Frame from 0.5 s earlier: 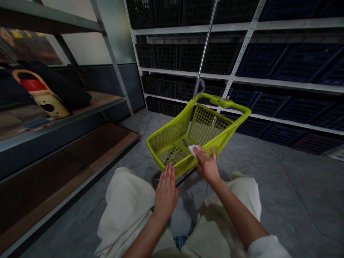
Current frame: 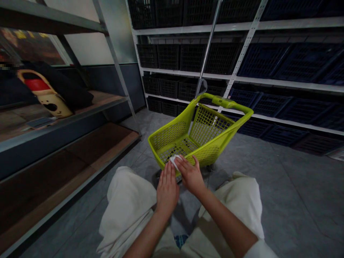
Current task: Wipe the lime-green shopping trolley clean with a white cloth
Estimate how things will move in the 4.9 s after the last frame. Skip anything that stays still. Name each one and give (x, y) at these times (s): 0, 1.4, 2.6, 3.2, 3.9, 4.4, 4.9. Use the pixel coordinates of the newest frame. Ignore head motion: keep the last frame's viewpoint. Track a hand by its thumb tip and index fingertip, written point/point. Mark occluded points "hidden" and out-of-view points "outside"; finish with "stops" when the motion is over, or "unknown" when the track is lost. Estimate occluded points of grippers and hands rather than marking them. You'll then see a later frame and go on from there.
white cloth: (175, 160) (192, 148) (200, 145) (199, 147) (189, 152) (199, 147) (201, 146)
right hand: (184, 170)/(174, 159) (199, 159)/(190, 147) (204, 157)/(196, 145) (204, 159)/(196, 146) (195, 164)/(187, 152) (202, 160)/(195, 146) (204, 159)/(197, 146)

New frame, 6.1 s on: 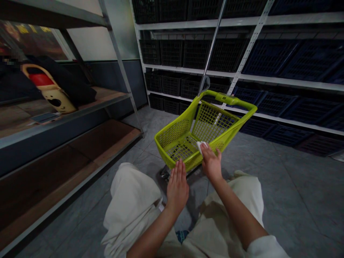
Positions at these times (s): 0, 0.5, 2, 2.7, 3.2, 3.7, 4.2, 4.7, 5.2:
lime-green shopping trolley: (200, 135) (200, 135) (200, 135) (201, 135) (205, 137) (211, 137) (213, 138) stops
white cloth: (201, 145) (205, 144) (204, 145) (205, 144) (184, 156) (201, 150) (207, 149) (211, 148) (208, 149)
right hand: (204, 159)/(197, 145) (209, 157)/(202, 143) (209, 158)/(200, 145) (211, 155)/(204, 143) (191, 167)/(183, 155) (204, 164)/(198, 149) (209, 163)/(202, 148) (214, 161)/(207, 147) (213, 162)/(205, 149)

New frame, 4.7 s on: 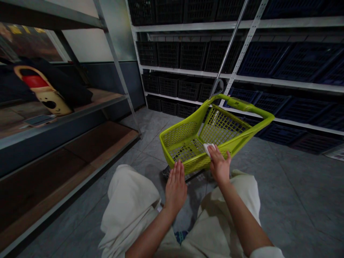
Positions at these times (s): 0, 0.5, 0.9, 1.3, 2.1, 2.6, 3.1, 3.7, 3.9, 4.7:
white cloth: (208, 148) (205, 150) (192, 156) (187, 158) (202, 152) (198, 154) (197, 155) (208, 150) (198, 154) (194, 155)
right hand: (211, 161)/(205, 147) (210, 162)/(202, 149) (201, 169)/(191, 157) (198, 170)/(188, 157) (209, 165)/(201, 151) (206, 167)/(197, 153) (205, 167)/(196, 154) (213, 163)/(204, 150) (204, 167)/(197, 153) (203, 168)/(194, 156)

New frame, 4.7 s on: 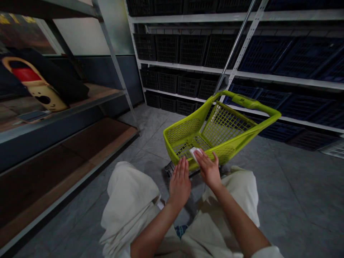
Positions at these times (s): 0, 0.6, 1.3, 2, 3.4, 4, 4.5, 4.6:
white cloth: (195, 152) (202, 149) (215, 144) (194, 151) (204, 148) (213, 145) (202, 148) (212, 143)
right hand: (204, 165)/(195, 152) (209, 161)/(200, 149) (216, 157)/(210, 143) (202, 164)/(194, 151) (211, 161)/(202, 147) (217, 159)/(208, 144) (210, 160)/(201, 147) (216, 156)/(209, 143)

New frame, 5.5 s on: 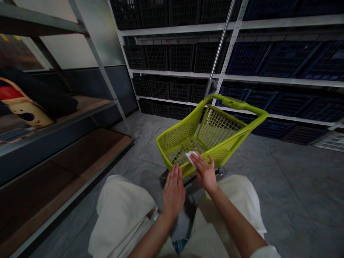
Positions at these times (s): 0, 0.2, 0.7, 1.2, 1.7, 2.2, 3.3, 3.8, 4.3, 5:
white cloth: (190, 156) (202, 150) (208, 148) (207, 149) (208, 148) (200, 151) (206, 148) (205, 150) (205, 150) (191, 158)
right hand: (199, 168)/(189, 157) (206, 162)/(198, 150) (210, 161)/(203, 147) (211, 162)/(203, 149) (212, 161)/(204, 148) (206, 163)/(197, 151) (209, 161)/(202, 148) (208, 163)/(200, 150) (209, 163)/(200, 150) (198, 170)/(189, 157)

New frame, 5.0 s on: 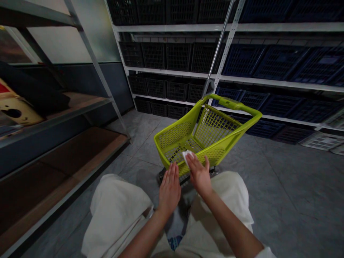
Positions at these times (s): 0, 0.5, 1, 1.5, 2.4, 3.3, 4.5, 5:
lime-green shopping trolley: (202, 138) (201, 138) (201, 138) (202, 138) (201, 138) (198, 140) (187, 146) (187, 144)
white cloth: (187, 156) (187, 155) (197, 151) (200, 150) (177, 159) (205, 148) (203, 145) (211, 142)
left hand: (175, 181)/(178, 165) (176, 181)/(177, 165) (175, 181)/(177, 166) (175, 182)/(178, 166) (174, 180)/(176, 165) (169, 182)/(170, 168) (193, 171)/(188, 153) (190, 172)/(189, 153)
right hand: (194, 168)/(185, 154) (193, 168)/(186, 155) (200, 165)/(192, 152) (204, 161)/(197, 149) (188, 169)/(177, 158) (212, 160)/(203, 146) (211, 157)/(202, 144) (216, 154)/(208, 141)

